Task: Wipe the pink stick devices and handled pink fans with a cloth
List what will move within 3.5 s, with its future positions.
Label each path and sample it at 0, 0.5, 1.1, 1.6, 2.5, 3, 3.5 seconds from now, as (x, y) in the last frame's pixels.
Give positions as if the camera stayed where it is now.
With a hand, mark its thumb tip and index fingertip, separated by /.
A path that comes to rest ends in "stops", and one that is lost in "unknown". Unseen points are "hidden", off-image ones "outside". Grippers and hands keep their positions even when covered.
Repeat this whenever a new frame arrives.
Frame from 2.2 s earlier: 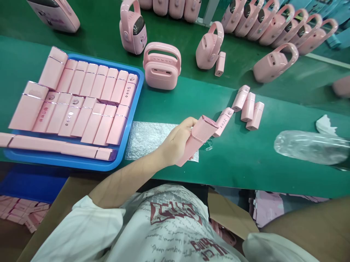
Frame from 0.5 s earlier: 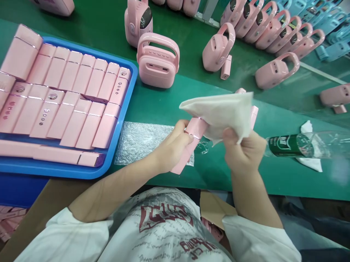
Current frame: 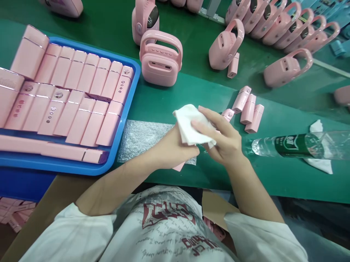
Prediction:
pink stick device: (182, 159) (185, 148) (189, 143) (186, 147) (191, 141) (179, 162) (179, 162)
white wiping cloth: (192, 125) (197, 122) (213, 120) (197, 121) (228, 120) (193, 129) (189, 126)
left hand: (196, 150)/(202, 138) (194, 151)/(201, 138) (197, 152)/(204, 123) (195, 151)/(203, 138) (199, 154)/(201, 124) (196, 154)/(206, 132) (193, 155)/(198, 147)
right hand: (202, 137)/(192, 122) (202, 138)/(193, 123) (221, 133)/(211, 113) (206, 137)/(191, 123) (240, 131)/(220, 125) (204, 138)/(193, 125) (197, 139)/(186, 127)

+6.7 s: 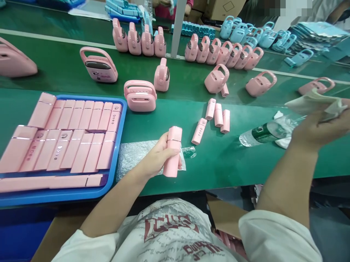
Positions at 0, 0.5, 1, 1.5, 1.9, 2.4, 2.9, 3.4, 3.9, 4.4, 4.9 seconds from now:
pink stick device: (173, 151) (173, 153) (173, 152) (169, 159) (168, 156) (167, 159) (167, 159) (175, 150) (205, 124) (212, 119) (207, 121)
white wiping cloth: (314, 106) (233, 111) (187, 123) (176, 136) (176, 134) (173, 134) (171, 135) (178, 126) (213, 105) (222, 106) (218, 108)
pink handled fan: (162, 76) (162, 76) (162, 76) (162, 76) (162, 76) (162, 76) (162, 76) (162, 76) (162, 76) (194, 76) (179, 102)
left hand: (182, 150)/(179, 134) (184, 151)/(183, 136) (184, 153)/(182, 136) (179, 155)/(180, 139) (177, 153)/(179, 137) (177, 153)/(177, 149) (178, 151)/(176, 148) (184, 143)/(174, 125) (222, 108)/(201, 99) (190, 74)/(184, 71) (161, 96)/(163, 95)
right hand: (331, 102)/(322, 100) (237, 103)/(236, 112) (197, 129)/(192, 138) (183, 146)/(175, 139) (182, 145)/(176, 141) (178, 144)/(174, 142) (179, 145)/(172, 140) (183, 136)/(174, 136) (211, 110)/(201, 108) (217, 108)/(210, 109) (212, 111)/(205, 112)

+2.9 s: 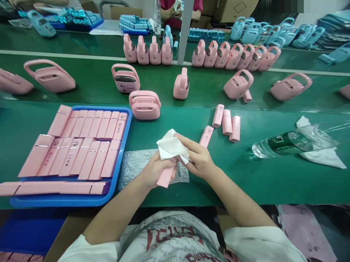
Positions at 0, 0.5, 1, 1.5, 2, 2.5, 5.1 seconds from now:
pink stick device: (166, 172) (177, 162) (210, 135) (218, 129) (213, 131) (209, 132) (188, 162)
white wiping cloth: (172, 146) (180, 137) (219, 114) (230, 114) (224, 117) (220, 119) (196, 139)
pink handled fan: (182, 85) (182, 85) (182, 85) (188, 86) (175, 112) (181, 109) (181, 109)
pink handled fan: (127, 79) (127, 79) (127, 79) (127, 79) (127, 79) (138, 82) (154, 127)
left hand: (178, 165)/(177, 160) (187, 155)/(177, 134) (228, 117)/(206, 107) (195, 81)/(189, 78) (164, 105)/(166, 104) (148, 70)/(143, 61) (198, 162)/(198, 159)
right hand: (180, 158)/(173, 152) (185, 148)/(176, 146) (216, 120)/(206, 117) (223, 117)/(217, 117) (217, 121)/(211, 121) (213, 120)/(208, 120) (198, 156)/(192, 151)

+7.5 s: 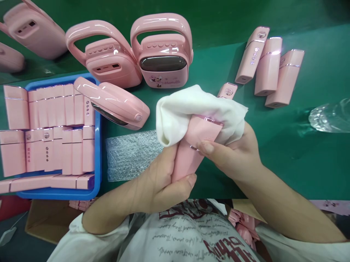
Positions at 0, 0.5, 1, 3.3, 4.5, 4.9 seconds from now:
pink stick device: (192, 149) (192, 149) (174, 165) (171, 148) hidden (209, 106)
white wiping cloth: (197, 111) (196, 111) (186, 134) (251, 81) (161, 141) (263, 79)
right hand: (195, 142)/(199, 130) (194, 142)/(191, 119) (182, 158)/(179, 151) (290, 70)/(257, 57) (184, 166)/(157, 144) (343, 54)/(270, 55)

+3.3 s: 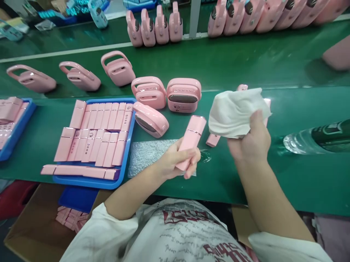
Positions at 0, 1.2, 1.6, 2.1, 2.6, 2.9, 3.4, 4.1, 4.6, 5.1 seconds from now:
pink stick device: (191, 143) hidden (212, 126) (263, 150) (263, 150) (263, 150) (263, 150) (263, 150) (263, 150) hidden
white wiping cloth: (236, 113) (186, 138) (241, 112) (249, 111) (195, 144) (201, 138) (227, 129) (223, 120) (216, 118) (258, 108)
pink handled fan: (119, 71) (119, 71) (119, 71) (119, 71) (125, 62) (115, 0) (197, 136) (184, 125) stops
pink handled fan: (83, 78) (83, 78) (83, 78) (83, 78) (83, 78) (83, 78) (83, 78) (83, 78) (96, 73) hidden
right hand: (253, 110)/(238, 102) (198, 154)/(182, 140) (270, 106)/(245, 101) (272, 103)/(257, 99) (200, 126)/(198, 137) (205, 123)/(201, 130) (237, 119)/(232, 124) (231, 116)/(226, 121) (222, 114)/(222, 123) (290, 103)/(262, 106)

